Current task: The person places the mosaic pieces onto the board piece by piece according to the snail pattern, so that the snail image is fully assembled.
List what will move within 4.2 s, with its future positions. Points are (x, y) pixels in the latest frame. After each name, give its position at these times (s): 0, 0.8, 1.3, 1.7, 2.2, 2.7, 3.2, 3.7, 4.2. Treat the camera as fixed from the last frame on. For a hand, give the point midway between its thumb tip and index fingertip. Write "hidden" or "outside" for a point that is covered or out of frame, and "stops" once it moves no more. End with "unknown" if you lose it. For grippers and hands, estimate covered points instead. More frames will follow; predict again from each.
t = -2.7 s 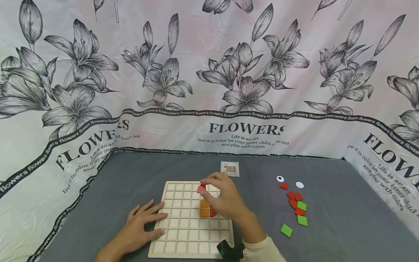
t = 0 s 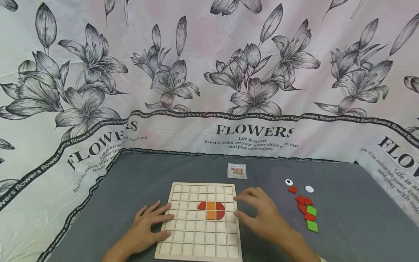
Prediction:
red quarter-circle tile: (310, 217) (310, 217) (310, 217) (309, 215) (302, 215) (298, 214) (293, 208) (268, 208) (237, 209)
right hand: (236, 206) (293, 206) (303, 211) (302, 210) (300, 214) (299, 215) (295, 209) (270, 210) (239, 210)

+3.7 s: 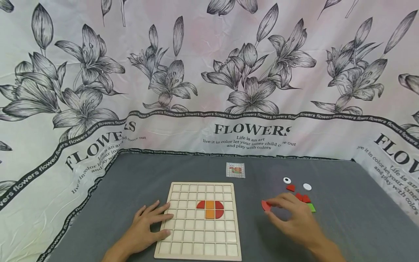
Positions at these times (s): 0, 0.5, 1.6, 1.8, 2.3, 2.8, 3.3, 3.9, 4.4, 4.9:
red quarter-circle tile: (266, 206) (235, 207) (200, 210) (200, 212) stops
right hand: (268, 208) (238, 208) (204, 211) (204, 212) (205, 212) (206, 213) (209, 208) (256, 194) (287, 191) (296, 197)

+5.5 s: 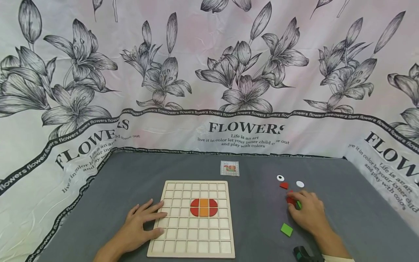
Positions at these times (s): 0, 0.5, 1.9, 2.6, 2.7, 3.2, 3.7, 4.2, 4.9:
red quarter-circle tile: (291, 200) (289, 200) (263, 198) (227, 204) (224, 207) (214, 214) (214, 222) stops
right hand: (290, 199) (291, 194) (262, 198) (227, 204) (223, 206) (214, 215) (214, 221) (215, 220) (232, 208)

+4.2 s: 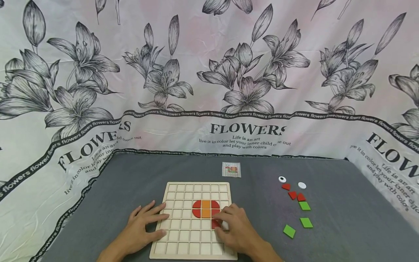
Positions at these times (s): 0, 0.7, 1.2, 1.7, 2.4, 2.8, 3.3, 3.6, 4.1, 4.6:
green square tile: (289, 231) (289, 231) (289, 231) (289, 231) (289, 230) (284, 221) (265, 212) (244, 212) (215, 215) (206, 222)
right hand: (218, 222) (234, 209) (270, 209) (283, 222) (286, 231) (281, 221) (262, 213) (242, 213) (215, 215) (206, 221)

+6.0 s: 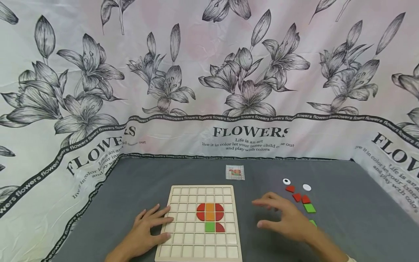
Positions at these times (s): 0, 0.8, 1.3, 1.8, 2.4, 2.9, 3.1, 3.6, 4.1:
green square tile: (313, 223) (313, 223) (311, 224) (303, 213) (267, 210) (239, 207) (227, 211) (207, 219) (202, 225)
right hand: (258, 213) (315, 220) (313, 224) (306, 214) (272, 211) (243, 210) (232, 212) (212, 221) (207, 226)

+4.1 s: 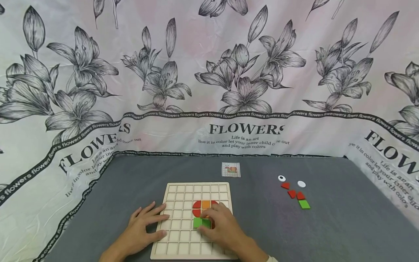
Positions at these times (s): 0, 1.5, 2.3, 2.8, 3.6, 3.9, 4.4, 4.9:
red quarter-circle tile: (285, 186) (285, 186) (285, 186) (285, 186) (285, 186) (278, 190) (274, 189) (259, 188)
right hand: (203, 223) (206, 217) (267, 184) (285, 181) (282, 183) (275, 187) (275, 186) (259, 187)

